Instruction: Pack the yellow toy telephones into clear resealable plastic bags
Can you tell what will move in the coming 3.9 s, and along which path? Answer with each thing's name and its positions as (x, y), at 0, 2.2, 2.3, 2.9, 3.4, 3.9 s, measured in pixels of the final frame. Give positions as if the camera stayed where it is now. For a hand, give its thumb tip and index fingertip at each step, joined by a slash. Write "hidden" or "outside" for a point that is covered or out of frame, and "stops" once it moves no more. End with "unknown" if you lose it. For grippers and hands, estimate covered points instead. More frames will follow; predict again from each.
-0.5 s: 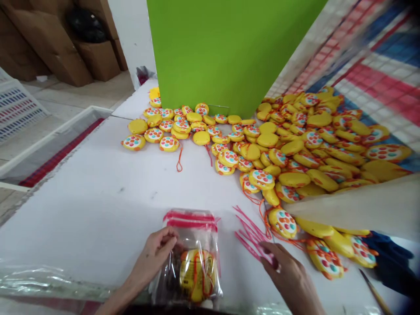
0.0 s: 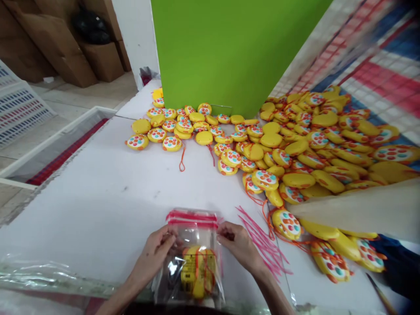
yellow toy telephone: (172, 143) (178, 183) (181, 185) (203, 192) (210, 192) (210, 196)
right hand: (220, 237)/(218, 239) (188, 192)/(178, 174) (190, 195)/(181, 176) (202, 198)/(202, 184) (211, 193)/(207, 182) (212, 198)/(209, 185)

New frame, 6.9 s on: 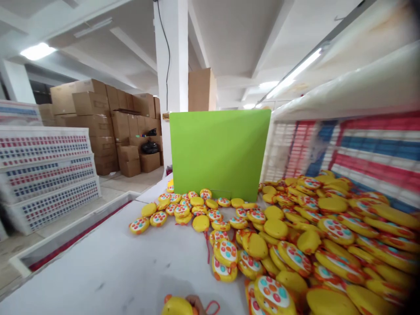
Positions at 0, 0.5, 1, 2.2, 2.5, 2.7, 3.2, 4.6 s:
yellow toy telephone: hidden hidden (187, 305) outside outside outside outside outside

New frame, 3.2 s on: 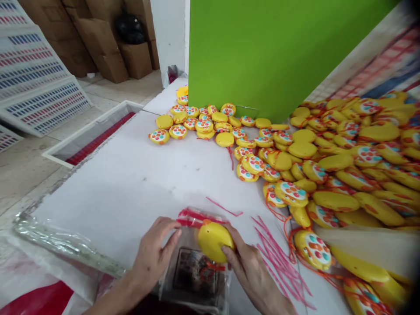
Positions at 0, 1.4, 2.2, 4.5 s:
yellow toy telephone: (216, 242) (205, 281) (208, 273) hidden
clear resealable plastic bag: (197, 267) (197, 276) (202, 267) hidden
left hand: (183, 232)/(186, 228) (196, 238)/(201, 244) (191, 237)/(191, 242) (173, 141)/(171, 136)
right hand: (227, 249)/(224, 224) (207, 231)/(203, 235) (245, 247)/(242, 246) (223, 193)/(222, 180)

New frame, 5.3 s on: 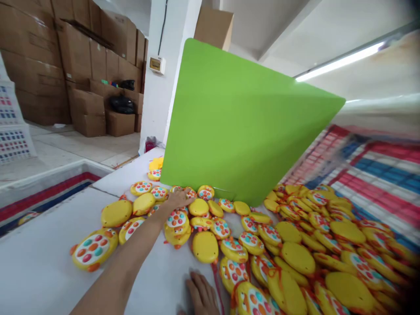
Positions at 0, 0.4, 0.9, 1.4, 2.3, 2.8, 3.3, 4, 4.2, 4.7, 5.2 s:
yellow toy telephone: (177, 221) (177, 221) (177, 221) (177, 221) (177, 221) outside outside hidden hidden hidden hidden
yellow toy telephone: (94, 249) (94, 249) (94, 249) (109, 256) (136, 269) stops
yellow toy telephone: (133, 229) (104, 265) outside stops
yellow toy telephone: (116, 213) (116, 213) (118, 233) (148, 234) stops
left hand: (192, 199)/(189, 191) (165, 211)/(165, 202) (153, 207)/(153, 199) unknown
right hand: (176, 312)/(184, 282) (180, 307)/(184, 279) (185, 310)/(186, 278) (193, 311)/(188, 278) (200, 309)/(189, 283) outside unknown

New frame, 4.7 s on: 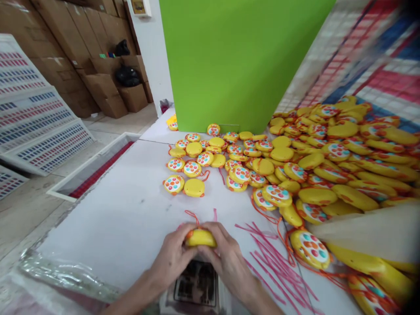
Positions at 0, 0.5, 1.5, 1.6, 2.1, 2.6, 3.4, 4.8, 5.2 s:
yellow toy telephone: (200, 238) (213, 216) (211, 243) (202, 233) (199, 251) (196, 271) (187, 287) (189, 280) (191, 278)
clear resealable plastic bag: (196, 280) (196, 280) (196, 280) (196, 280) (188, 279) (188, 285) (186, 286) (189, 287) (190, 286)
left hand: (198, 240)/(201, 226) (200, 264)/(208, 252) (201, 260)/(206, 261) (201, 263)/(208, 260) (167, 242)/(172, 246) (184, 246)/(185, 254) (181, 243)/(183, 251) (178, 251)/(179, 258) (175, 253)/(177, 252)
right hand: (204, 244)/(199, 228) (219, 216)/(222, 216) (226, 250)/(219, 231) (215, 242)/(213, 223) (216, 262)/(213, 234) (208, 270)/(201, 254) (192, 253)/(192, 259) (210, 255)/(211, 253) (218, 254)/(215, 257)

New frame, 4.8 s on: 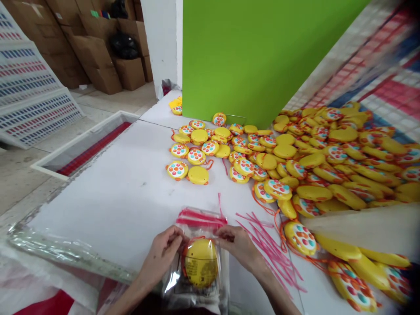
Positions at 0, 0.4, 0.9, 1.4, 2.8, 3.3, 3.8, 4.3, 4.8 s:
yellow toy telephone: (200, 261) (202, 259) (194, 263) (63, 102) hidden hidden hidden hidden hidden
clear resealable plastic bag: (196, 267) (197, 266) (193, 267) (66, 102) hidden hidden hidden hidden hidden
yellow toy telephone: (198, 175) (198, 175) (198, 175) (196, 174) (203, 241) (205, 229) (258, 213) (224, 254) (201, 225)
left hand: (185, 234)/(185, 241) (182, 236)/(183, 235) (171, 240)/(163, 245) (151, 202)/(154, 196) (191, 250)/(202, 235) (187, 236)/(186, 224) (202, 245)/(210, 239) (195, 247)/(204, 228) (203, 253)/(208, 253)
right hand: (215, 239)/(214, 238) (222, 239)/(219, 241) (222, 245)/(214, 254) (200, 185)/(197, 167) (205, 250)/(203, 237) (209, 235)/(206, 218) (258, 212)/(261, 207) (234, 258)/(226, 237) (209, 235)/(207, 214)

